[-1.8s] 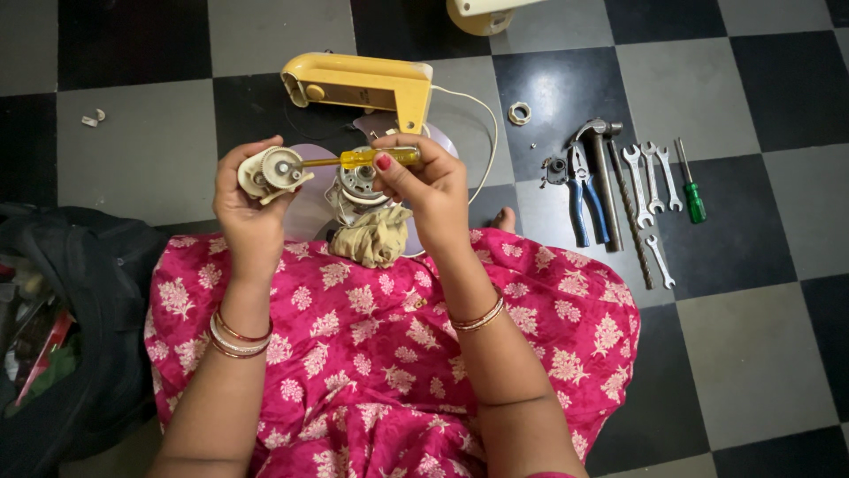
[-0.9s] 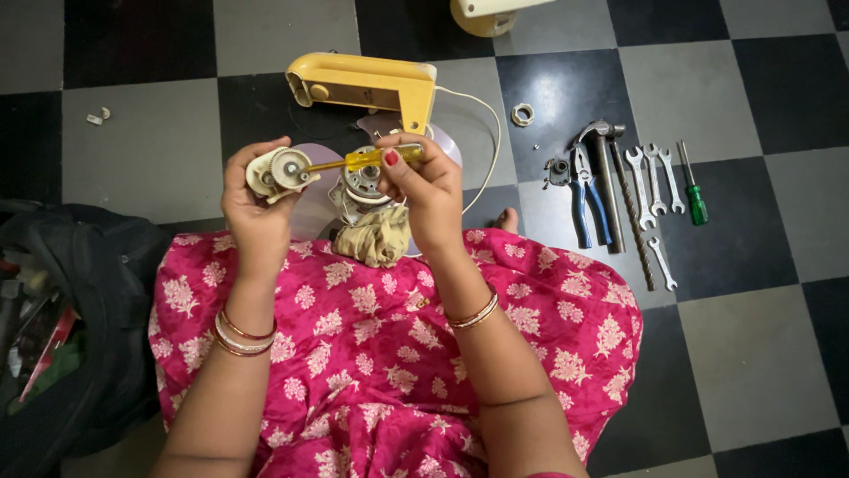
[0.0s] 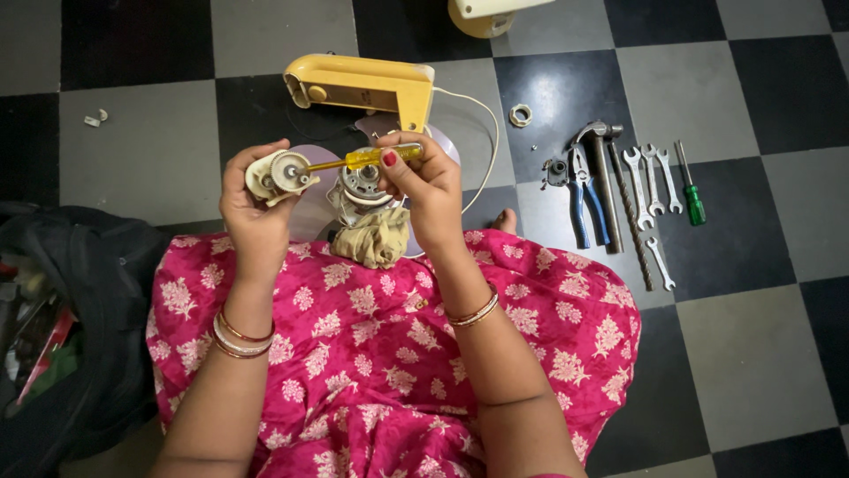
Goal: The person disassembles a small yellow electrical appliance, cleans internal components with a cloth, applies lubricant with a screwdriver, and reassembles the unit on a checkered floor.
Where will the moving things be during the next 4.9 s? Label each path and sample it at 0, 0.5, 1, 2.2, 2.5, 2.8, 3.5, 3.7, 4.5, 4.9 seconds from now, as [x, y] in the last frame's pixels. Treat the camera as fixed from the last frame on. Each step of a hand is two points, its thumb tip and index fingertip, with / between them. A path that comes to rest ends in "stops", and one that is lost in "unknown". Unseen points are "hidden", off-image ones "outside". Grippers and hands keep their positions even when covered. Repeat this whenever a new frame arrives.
yellow-handled screwdriver: [365, 158] [364, 162] [346, 175] [379, 154] [397, 141] [369, 159] [329, 171] [327, 181] [360, 122] hidden
cream plastic gearbox housing: [280, 177] [287, 175] [286, 174] [243, 150] [95, 153] [48, 173] [127, 168] [115, 165] [146, 160] [216, 204]
left hand: [304, 180]/[272, 149] [311, 182]/[281, 148] [311, 184]/[279, 147] [273, 172]/[229, 129] [107, 164]/[104, 138] [36, 189]/[69, 160] [80, 178]/[158, 153] [78, 182]/[160, 165] [109, 164]/[177, 150] [190, 207]/[247, 197]
right hand: [391, 155]/[383, 144] [385, 163]/[383, 148] [367, 181]/[365, 161] [406, 157]/[406, 143] [433, 141]/[427, 136] [393, 156]/[390, 147] [354, 168]/[354, 151] [351, 173]/[351, 154] [354, 88]/[352, 72] [286, 1]/outside

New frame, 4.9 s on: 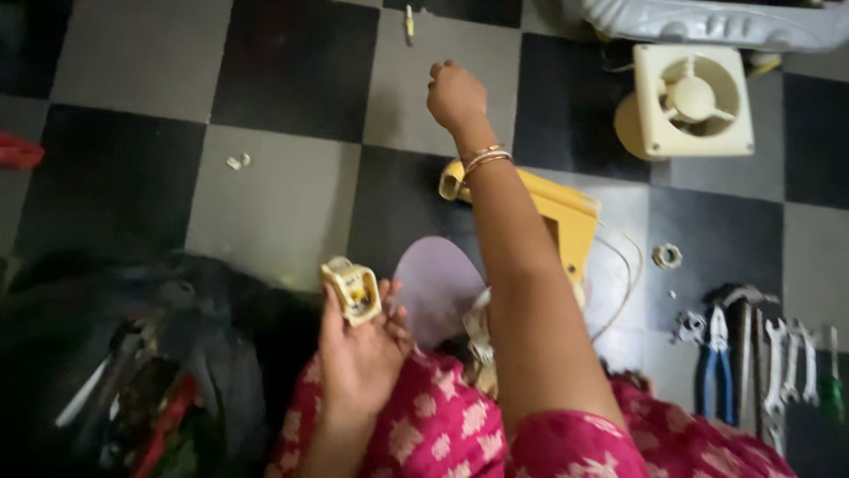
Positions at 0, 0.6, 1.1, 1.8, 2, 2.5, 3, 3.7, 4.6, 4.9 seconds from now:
yellow-handled screwdriver: hidden hidden hidden [603, 363] [556, 378] [537, 367] [551, 373] [600, 377] hidden hidden
cream plastic gearbox housing: [353, 291] [390, 342] [438, 293] [507, 328] [499, 355] [489, 354] [492, 354] [439, 299] [430, 302] [431, 304]
small cream plastic gear shaft: [410, 24] [436, 52] [437, 80] [580, 364] [538, 372] [524, 357] [538, 361] [576, 364] [480, 362] [486, 360]
left hand: [330, 290]/[381, 288] [386, 352]/[409, 342] [460, 306]/[432, 276] [512, 338]/[497, 308] [501, 357]/[492, 330] [494, 362]/[484, 332] [489, 364]/[479, 329] [441, 314]/[450, 304] [409, 292]/[439, 302] [409, 293]/[444, 308]
right hand: [432, 89]/[432, 82] [443, 74]/[446, 71] [444, 81]/[452, 77] [571, 362]/[573, 344] [520, 376]/[525, 354] [508, 368]/[515, 344] [521, 369]/[526, 341] [551, 369]/[558, 343] [477, 373]/[480, 347] [473, 374]/[481, 362]

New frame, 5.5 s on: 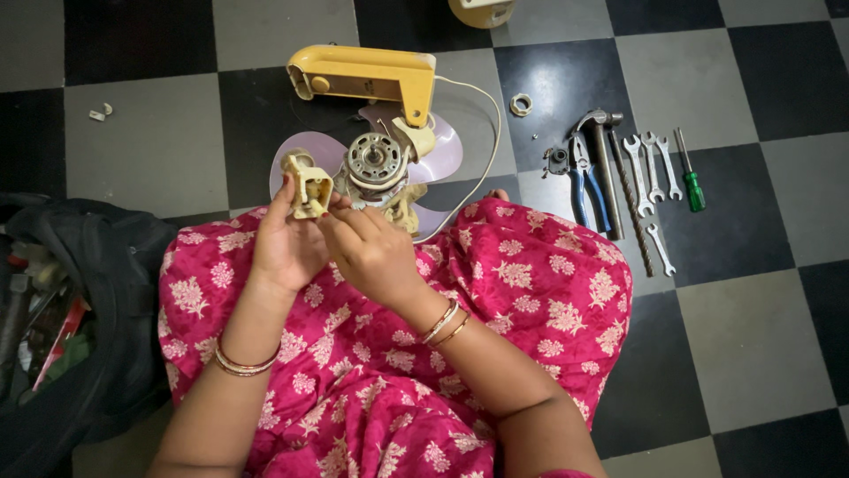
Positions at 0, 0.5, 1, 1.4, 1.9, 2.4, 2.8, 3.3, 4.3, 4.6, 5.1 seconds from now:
yellow-handled screwdriver: hidden hidden hidden hidden hidden [401, 198] [409, 196] [405, 195] [409, 198] [412, 212] [403, 204]
cream plastic gearbox housing: [309, 189] [326, 191] [315, 191] [320, 190] [325, 190] [341, 195] [345, 198] [351, 202] [353, 203] [362, 229] [352, 209]
left hand: [284, 179]/[322, 187] [299, 184]/[327, 185] [295, 184]/[325, 188] [327, 203]/[335, 193] [339, 208]/[323, 186] [349, 218]/[330, 183] [352, 227]/[341, 177] [353, 230]/[346, 184] [352, 237]/[343, 189] [352, 260]/[353, 205] [350, 244]/[345, 190]
right hand: [329, 229]/[327, 219] [335, 232]/[330, 210] [339, 228]/[337, 214] [343, 222]/[342, 209] [348, 222]/[344, 214] [355, 209]/[369, 149] [358, 210]/[377, 137] [355, 214]/[383, 137] [361, 220]/[364, 180] [378, 244]/[357, 202] [351, 228]/[365, 188]

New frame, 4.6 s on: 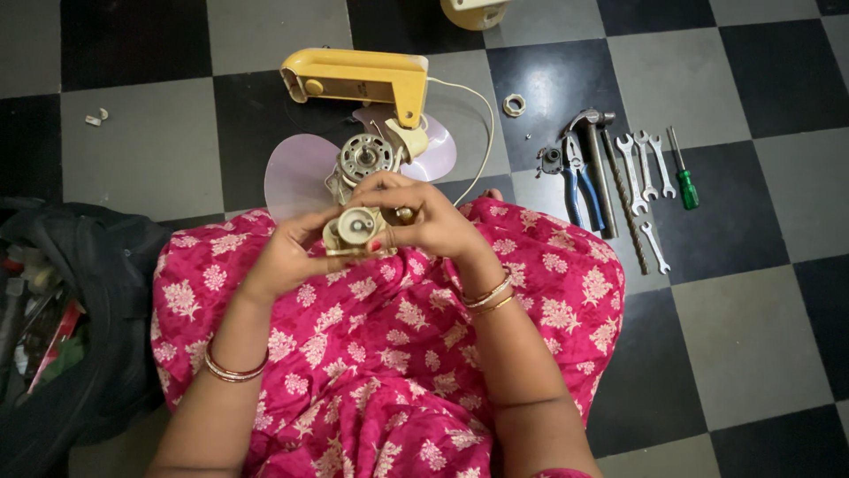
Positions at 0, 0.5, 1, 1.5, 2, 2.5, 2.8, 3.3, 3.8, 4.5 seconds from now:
yellow-handled screwdriver: [405, 214] [396, 206] [393, 209] [444, 164] [464, 176] [390, 200] [389, 196] [389, 189] [372, 121] [328, 168]
cream plastic gearbox housing: [356, 231] [345, 211] [351, 212] [289, 153] [293, 105] [304, 120] [304, 126] [231, 115] [247, 122] [274, 135]
left hand: [347, 262]/[348, 208] [345, 246]/[339, 192] [345, 247]/[342, 198] [293, 179]/[291, 149] [261, 106]/[301, 105] [307, 145]/[297, 120] [318, 152]/[290, 119] [254, 133]/[246, 119] [272, 141]/[263, 129] [293, 163]/[288, 142]
right hand: [371, 246]/[350, 204] [344, 230]/[357, 190] [345, 236]/[360, 184] [414, 165]/[418, 126] [465, 151]/[470, 116] [381, 145]/[359, 143] [372, 159]/[366, 142] [393, 159]/[387, 156] [380, 158]/[379, 138] [348, 197]/[344, 173]

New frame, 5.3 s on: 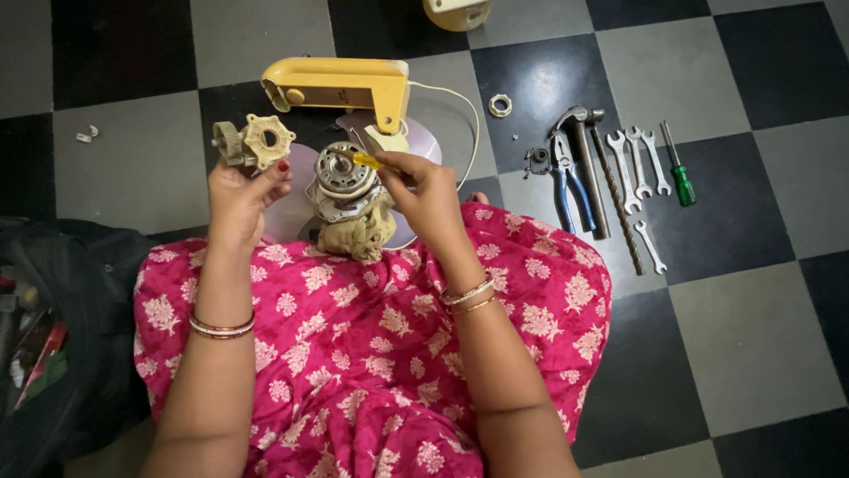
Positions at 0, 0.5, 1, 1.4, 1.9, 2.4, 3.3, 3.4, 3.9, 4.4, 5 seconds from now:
yellow-handled screwdriver: [367, 161] [382, 152] [399, 131] [397, 132] [425, 123] [442, 163] [382, 184] [379, 188] [401, 181] [402, 180] [406, 161]
cream plastic gearbox housing: [257, 142] [268, 144] [327, 156] [344, 161] [347, 161] [342, 160] [341, 164] [340, 163] [333, 162] [336, 162] [346, 165]
left hand: [284, 165]/[267, 142] [290, 171]/[266, 130] [299, 171]/[308, 125] [312, 176]/[327, 143] [312, 182]/[329, 147] [319, 181]/[326, 148] [284, 175]/[288, 142] [285, 170]/[285, 141] [335, 180]/[310, 144] [286, 149]/[289, 137] [285, 185]/[295, 174]
right hand: [381, 169]/[378, 153] [402, 162]/[397, 145] [429, 148]/[425, 131] [427, 138]/[425, 131] [457, 129]/[458, 113] [460, 129]/[449, 128] [371, 194]/[372, 145] [369, 199]/[372, 149] [389, 187]/[390, 177] [378, 182]/[380, 173] [386, 163]/[384, 159]

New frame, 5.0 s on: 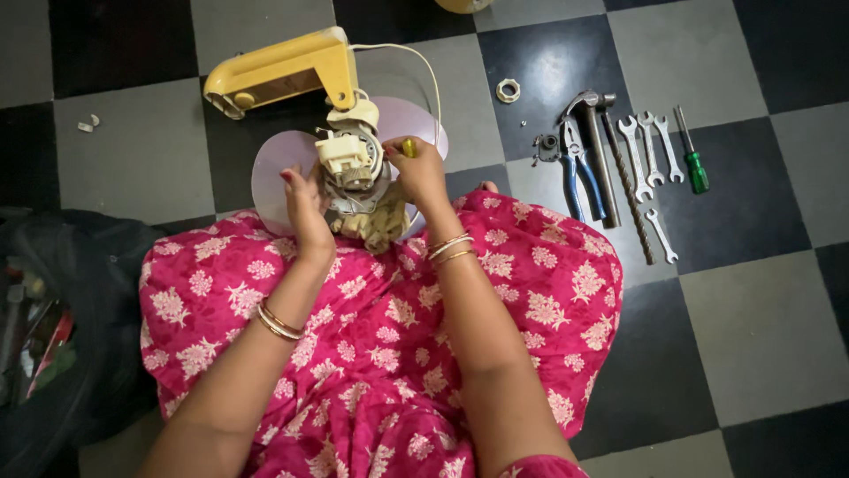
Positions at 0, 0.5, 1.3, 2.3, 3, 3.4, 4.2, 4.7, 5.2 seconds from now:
yellow-handled screwdriver: [409, 147] [403, 143] [397, 160] [384, 167] [369, 166] [368, 168] [373, 160] stops
cream plastic gearbox housing: [345, 155] [345, 155] [338, 147] stops
yellow fan with exposed motor and lilac blades: [345, 126] [331, 125] [317, 131] [305, 138] stops
left hand: [283, 175]/[294, 162] [287, 190]/[304, 181] [329, 187]/[292, 129] [358, 191]/[292, 129] [321, 187]/[304, 132] [315, 147]/[312, 127] [319, 152]/[324, 138] [321, 157]/[316, 129] [322, 156]/[322, 127]
right hand: [388, 150]/[386, 146] [385, 150]/[384, 116] [372, 170]/[369, 141] [363, 166]/[366, 135] [353, 170]/[357, 124] [354, 172]/[355, 130] [381, 159]/[357, 132] [380, 159]/[365, 124] [375, 157]/[361, 127]

